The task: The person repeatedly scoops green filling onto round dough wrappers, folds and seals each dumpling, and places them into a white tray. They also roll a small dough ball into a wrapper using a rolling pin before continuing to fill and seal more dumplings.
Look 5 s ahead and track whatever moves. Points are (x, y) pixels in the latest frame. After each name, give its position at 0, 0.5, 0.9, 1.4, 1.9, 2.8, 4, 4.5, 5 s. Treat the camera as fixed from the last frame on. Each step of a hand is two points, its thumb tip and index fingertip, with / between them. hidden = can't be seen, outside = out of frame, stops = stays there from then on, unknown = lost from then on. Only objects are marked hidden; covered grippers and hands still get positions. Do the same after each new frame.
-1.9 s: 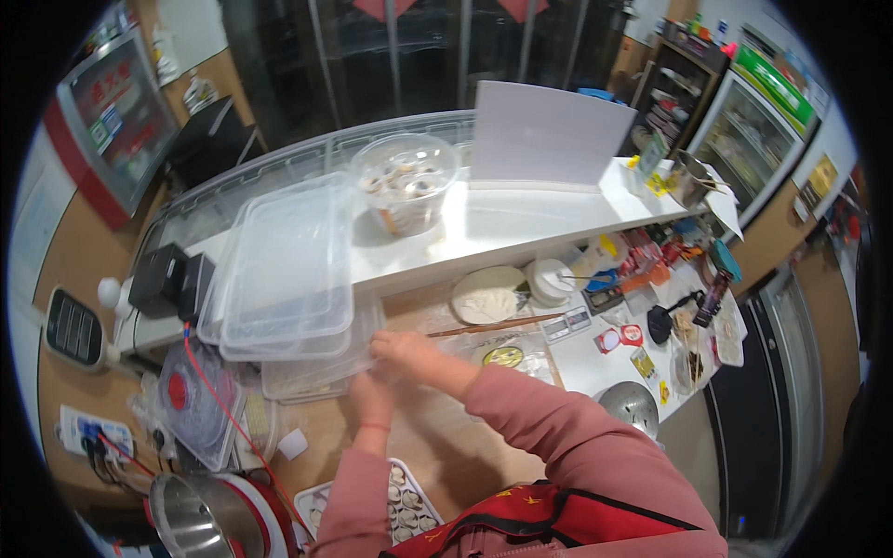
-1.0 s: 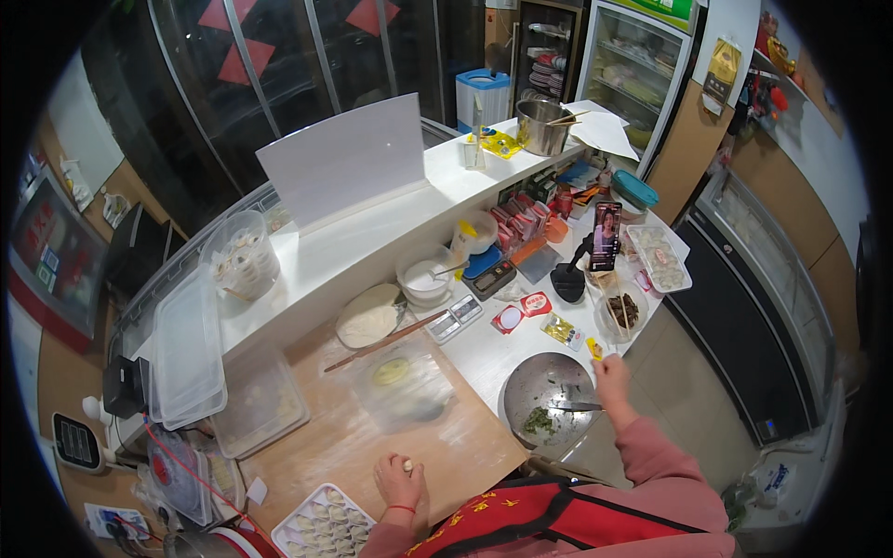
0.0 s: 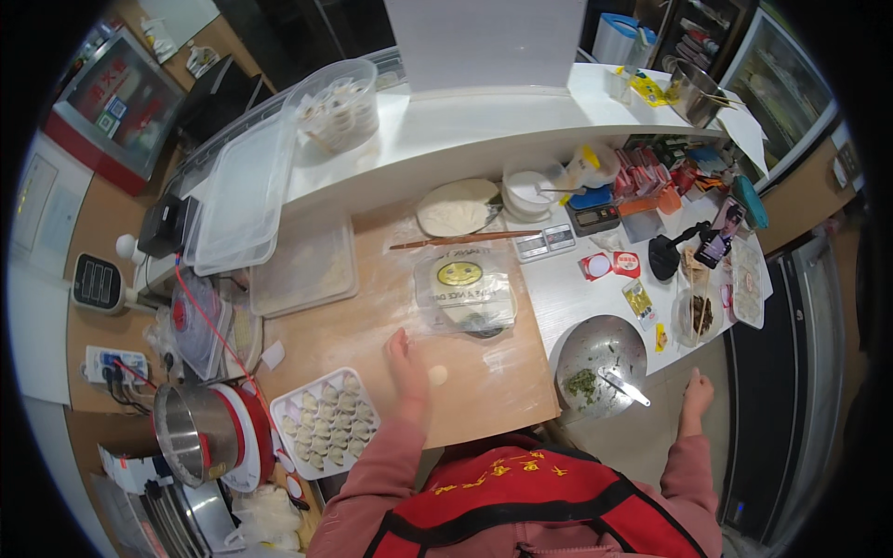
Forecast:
small dough piece / dumpling wrapper: (438, 374) (444, 375) (441, 378) (429, 366) (435, 369) hidden (452, 352) hidden hidden
clear smiley-face plastic bag: (463, 287) (464, 287) (452, 270) (396, 242) (410, 240) stops
wooden rolling pin: (463, 239) (463, 239) (463, 239) (463, 239) (499, 239) (565, 275) (523, 285) stops
left hand: (417, 345)/(402, 330) (447, 386)/(443, 372) (444, 383)/(439, 375) (430, 362)/(431, 357) (439, 368)/(437, 361) (507, 381)/(505, 348) (419, 336)/(421, 325) (497, 375)/(496, 347) (485, 362)/(474, 331)
right hand: (692, 373)/(688, 382) (508, 319)/(510, 315) (505, 278)/(505, 275) (402, 216)/(399, 223) (493, 246)/(501, 242) (604, 312)/(598, 305) (576, 342)/(570, 333) stops

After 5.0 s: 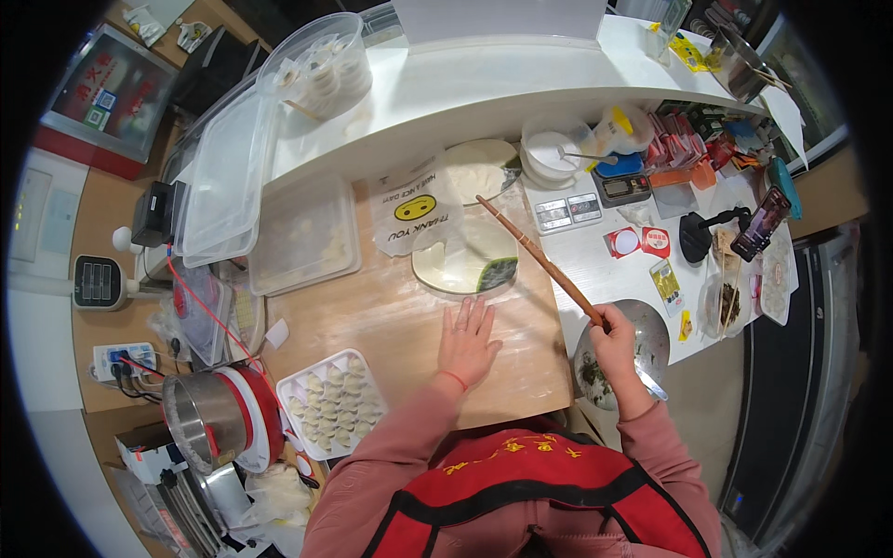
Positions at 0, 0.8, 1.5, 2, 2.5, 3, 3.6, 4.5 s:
small dough piece / dumpling wrapper: hidden (473, 332) hidden hidden hidden hidden (491, 352) (487, 336)
wooden rolling pin: (544, 261) (483, 375) (466, 344) (475, 347) (481, 336) (486, 331) (497, 352) (490, 331)
left hand: (499, 341)/(488, 306) (470, 350)/(475, 336) (485, 334)/(477, 327) (486, 340)/(481, 335) (485, 332)/(481, 333) (486, 330)/(482, 332) (489, 351)/(481, 353) (483, 331)/(479, 333)
right hand: (595, 327)/(590, 315) (506, 376)/(501, 368) (507, 341)/(513, 329) (511, 319)/(513, 310) (511, 301)/(514, 291) (515, 296)/(519, 282) (518, 323)/(519, 307) (515, 292)/(518, 278)

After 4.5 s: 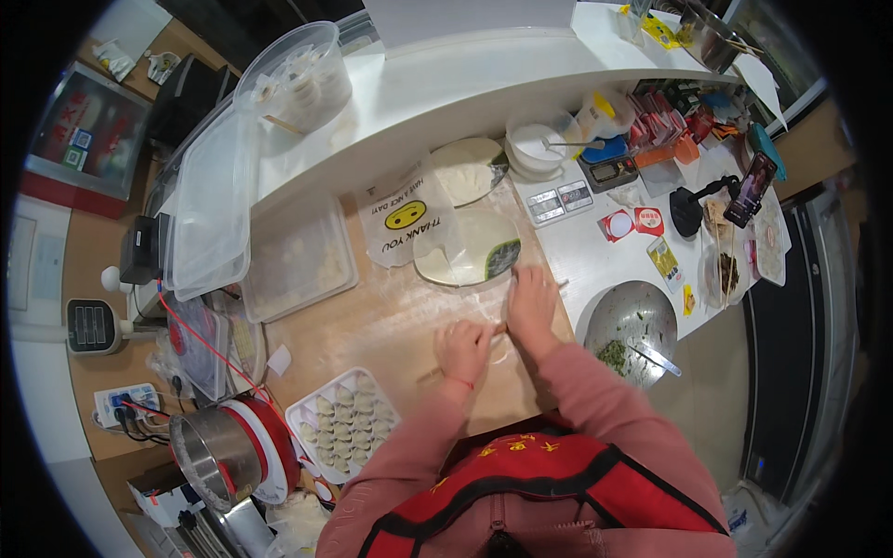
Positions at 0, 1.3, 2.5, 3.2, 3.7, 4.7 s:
small dough piece / dumpling wrapper: (494, 336) (474, 345) (474, 343) (464, 345) (477, 347) (455, 335)
wooden rolling pin: (495, 331) (492, 322) (493, 347) (493, 330) (485, 361) (489, 355)
left hand: (489, 332)/(485, 334) (465, 326)/(459, 327) (459, 344)/(453, 343) (450, 333)/(445, 333) (463, 348)/(458, 348) (443, 335)/(444, 329)
right hand: (516, 289)/(517, 274) (515, 278)/(515, 265) (516, 319)/(518, 309) (518, 286)/(518, 276) (502, 361)/(506, 347) (509, 354)/(509, 344)

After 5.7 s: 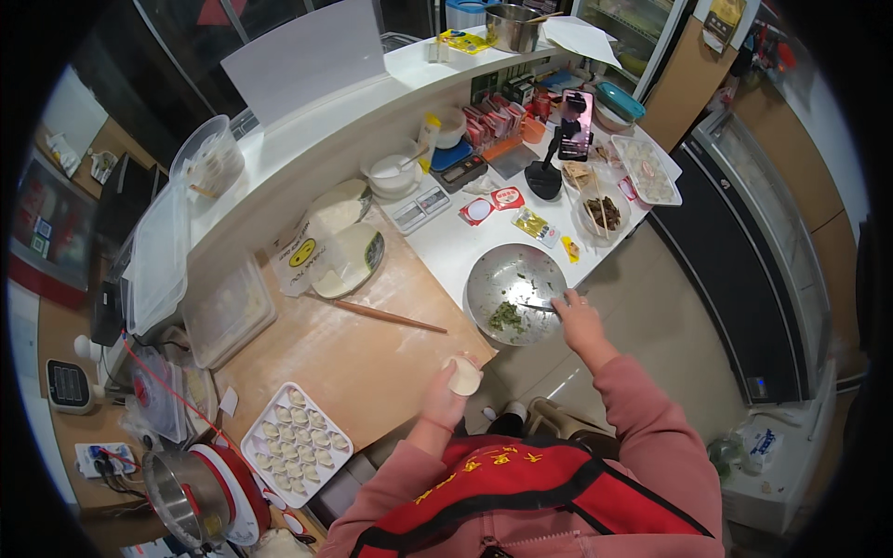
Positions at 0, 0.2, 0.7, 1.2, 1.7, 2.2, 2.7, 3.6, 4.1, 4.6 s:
small dough piece / dumpling wrapper: (465, 377) (487, 375) (487, 353) (485, 345) (473, 351) (482, 344) (492, 339) (541, 357) (570, 369) (587, 366)
flat metal filling spatula: (537, 307) (542, 311) (526, 318) (517, 338) (521, 365) (528, 358) (543, 354) (614, 342) (645, 326) (674, 324)
scoop of green filling: hidden hidden (490, 318) (483, 336) (471, 353) (479, 345) (490, 341) (539, 359) (566, 366) hidden
left hand: (448, 359)/(458, 351) (473, 361)/(485, 356) (471, 345)/(475, 340) (463, 336)/(474, 326) (450, 348)/(464, 335) (460, 338)/(475, 326) (468, 329)/(485, 315) (516, 339)/(543, 334) (591, 378)/(579, 342) (603, 374)/(588, 316)
right hand: (567, 316)/(559, 304) (559, 314)/(549, 303) (534, 322)/(522, 313) (531, 344)/(517, 332) (535, 378)/(515, 363) (546, 377)/(530, 360) (559, 370)/(545, 353) (560, 374)/(559, 358) (582, 360)/(585, 352) (601, 357)/(602, 347)

